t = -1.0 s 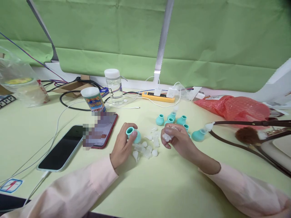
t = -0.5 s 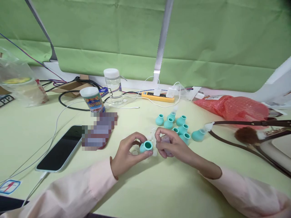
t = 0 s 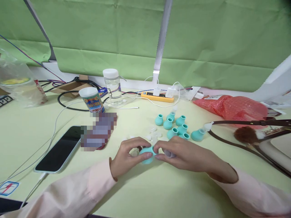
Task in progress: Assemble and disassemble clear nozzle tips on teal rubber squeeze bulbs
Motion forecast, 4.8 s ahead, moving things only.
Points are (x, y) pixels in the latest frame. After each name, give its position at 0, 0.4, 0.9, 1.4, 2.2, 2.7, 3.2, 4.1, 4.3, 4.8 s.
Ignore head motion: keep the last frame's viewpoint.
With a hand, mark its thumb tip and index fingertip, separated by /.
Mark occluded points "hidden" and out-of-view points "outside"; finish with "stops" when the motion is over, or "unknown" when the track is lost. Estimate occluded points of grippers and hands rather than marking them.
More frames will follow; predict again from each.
teal rubber squeeze bulb: (147, 155) (182, 147) (177, 149) stops
clear plastic nozzle tube: (169, 154) (187, 143) (184, 144) (161, 155) (157, 154) (152, 145) (152, 145) (152, 147) (153, 140) (153, 143)
left hand: (151, 154)/(152, 147) (143, 143)/(148, 143) (143, 143)/(147, 144) (149, 157)/(152, 151) (153, 155)/(154, 153) (148, 149)/(150, 149) (147, 150)/(150, 150) (147, 147)/(145, 150) (145, 143)/(143, 145) (141, 143)/(141, 144)
right hand: (160, 156)/(158, 155) (193, 145)/(193, 150) (185, 145)/(184, 149) (161, 165)/(161, 152) (153, 147)/(150, 145) (149, 145)/(154, 148) (151, 146)/(153, 148) (152, 142)/(154, 147) (152, 139)/(153, 143) (151, 146)/(151, 139)

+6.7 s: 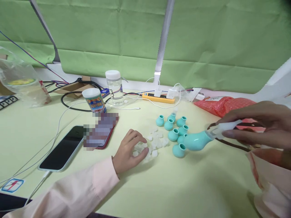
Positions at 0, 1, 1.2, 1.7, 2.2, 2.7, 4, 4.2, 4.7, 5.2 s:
teal rubber squeeze bulb: (196, 141) (139, 156) (135, 150) (138, 146) (144, 147) (159, 151) (165, 151) (165, 150) (158, 155) (159, 163)
clear plastic nozzle tube: (215, 132) (149, 151) (145, 144) (149, 139) (153, 144) (151, 142) (154, 136) (153, 135) (143, 152) (142, 167)
white silicone cone tip: (227, 127) (160, 139) (153, 142) hidden hidden hidden hidden hidden hidden hidden
small white valve piece: hidden hidden hidden hidden hidden (147, 144) (141, 151) (143, 145) hidden hidden
left hand: (147, 148)/(148, 144) (150, 158)/(154, 150) (145, 149)/(148, 142) (148, 146)/(149, 139) (149, 150)/(155, 141) (147, 151)/(151, 146) (141, 151)/(141, 155) (144, 143)/(143, 147) (145, 148)/(148, 149) (149, 152)/(137, 168)
right hand: (225, 135)/(226, 124) (160, 133)/(162, 149) (154, 139)/(155, 150) (156, 141)/(151, 136) (149, 155)/(145, 145) (153, 151)/(162, 153) (155, 139)/(160, 144) (157, 141)/(159, 142) (151, 159)/(149, 153) (152, 175)/(150, 170)

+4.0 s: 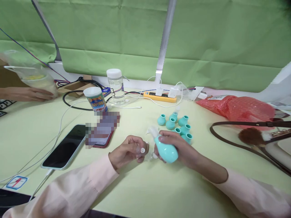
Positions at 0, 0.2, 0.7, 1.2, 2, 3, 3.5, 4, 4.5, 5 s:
teal rubber squeeze bulb: (167, 151) (167, 149) (160, 155) (161, 163) (169, 156) (171, 156) (171, 156) hidden hidden hidden
teal rubber squeeze bulb: (174, 117) (174, 117) (174, 117) (174, 117) (174, 117) (174, 117) (189, 123) (171, 170) (172, 162) (173, 161)
clear plastic nozzle tube: (156, 135) (155, 134) (144, 151) (144, 167) hidden hidden hidden hidden hidden hidden
clear plastic nozzle tube: (176, 113) (176, 113) (176, 113) (176, 113) (176, 113) (176, 113) (197, 115) (158, 162) (159, 157) (162, 148)
white silicone cone tip: (177, 109) (177, 109) (177, 109) (177, 109) (177, 109) (177, 109) (204, 108) (149, 156) (145, 143) hidden
small white valve piece: (143, 150) (145, 144) hidden hidden hidden hidden hidden hidden hidden hidden
left hand: (143, 151)/(142, 154) (145, 143)/(145, 146) (147, 148)/(149, 149) (151, 151)/(139, 167) (140, 137)/(145, 132) (142, 137)/(140, 137) (141, 136)/(143, 132) (152, 158)/(149, 160) (144, 136)/(144, 154) (144, 139)/(145, 132)
right hand: (157, 139)/(162, 143) (159, 140)/(161, 142) (153, 159)/(151, 153) (154, 175)/(152, 170) (178, 158)/(167, 153) (175, 119)/(172, 108) (195, 122)/(188, 111) (161, 166)/(152, 161) (157, 162)/(154, 155) (158, 154)/(152, 141)

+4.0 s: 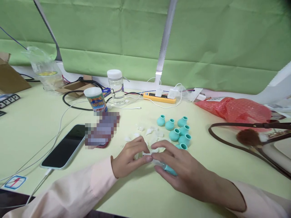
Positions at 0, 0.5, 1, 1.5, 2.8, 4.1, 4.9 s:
teal rubber squeeze bulb: (170, 170) (171, 161) (172, 161) (167, 166) (163, 159) (162, 162) (160, 164)
clear plastic nozzle tube: (158, 162) (159, 157) (161, 148) (155, 149) (154, 146) stops
white silicone cone tip: (148, 156) (145, 143) hidden hidden hidden hidden hidden
left hand: (152, 158)/(149, 160) (144, 136)/(143, 154) (144, 139)/(145, 132) (155, 153)/(154, 156) (151, 151)/(149, 151) stops
right hand: (160, 166)/(151, 161) (157, 162)/(154, 154) (158, 154)/(151, 141) (154, 146)/(151, 141) (153, 151)/(153, 146) (152, 152)/(154, 149) (151, 155)/(154, 149)

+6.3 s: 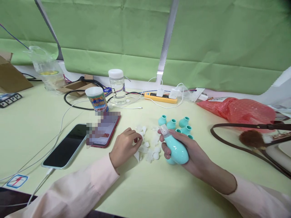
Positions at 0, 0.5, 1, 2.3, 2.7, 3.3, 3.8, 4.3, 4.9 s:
teal rubber squeeze bulb: (177, 150) (165, 164) (164, 167) (195, 124) stops
clear plastic nozzle tube: (164, 131) (150, 160) (149, 167) hidden hidden hidden hidden hidden hidden
clear plastic nozzle tube: hidden hidden hidden hidden (168, 143) (165, 145) (161, 153) stops
small white valve piece: hidden hidden hidden hidden hidden (146, 145) (149, 149) (153, 154) (154, 153)
left hand: (142, 139)/(143, 142) (155, 166)/(144, 169) (154, 159)/(139, 177) (145, 145)/(142, 141) (148, 150)/(152, 145) (140, 160)/(141, 161) (148, 150)/(150, 150) (152, 156)/(156, 156) (152, 156)/(157, 155)
right hand: (170, 129)/(163, 137) (154, 171)/(156, 163) (152, 181)/(160, 167) (192, 119)/(199, 120) (174, 138)/(171, 128) (163, 150)/(161, 145) (161, 158)/(156, 154) (157, 159)/(154, 157) (157, 159)/(153, 155)

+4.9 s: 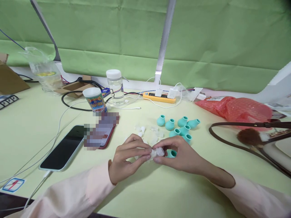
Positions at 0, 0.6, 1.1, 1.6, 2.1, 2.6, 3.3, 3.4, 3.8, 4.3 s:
teal rubber squeeze bulb: (175, 133) (175, 133) (175, 133) (175, 133) (175, 133) (175, 135) (176, 126) (177, 125) (167, 143) (165, 147)
clear plastic nozzle tube: (157, 153) (156, 154) (157, 154) (155, 159) (152, 155) (148, 149) (145, 143) (144, 142) (142, 141) (147, 146)
left hand: (150, 156)/(155, 155) (148, 161)/(157, 156) (150, 164)/(158, 152) (153, 165)/(158, 156) (152, 163)/(155, 150) (147, 155)/(149, 143) (144, 149)/(144, 139) (143, 147)/(143, 136) (143, 146)/(142, 134) (148, 152)/(149, 143)
right hand: (155, 160)/(151, 155) (155, 161)/(152, 158) (154, 160)/(150, 156) (151, 165)/(147, 161) (154, 160)/(151, 153) (178, 136)/(178, 132) (178, 120)/(178, 120) (181, 118)/(183, 122) (158, 152)/(161, 140) (156, 154)/(157, 145)

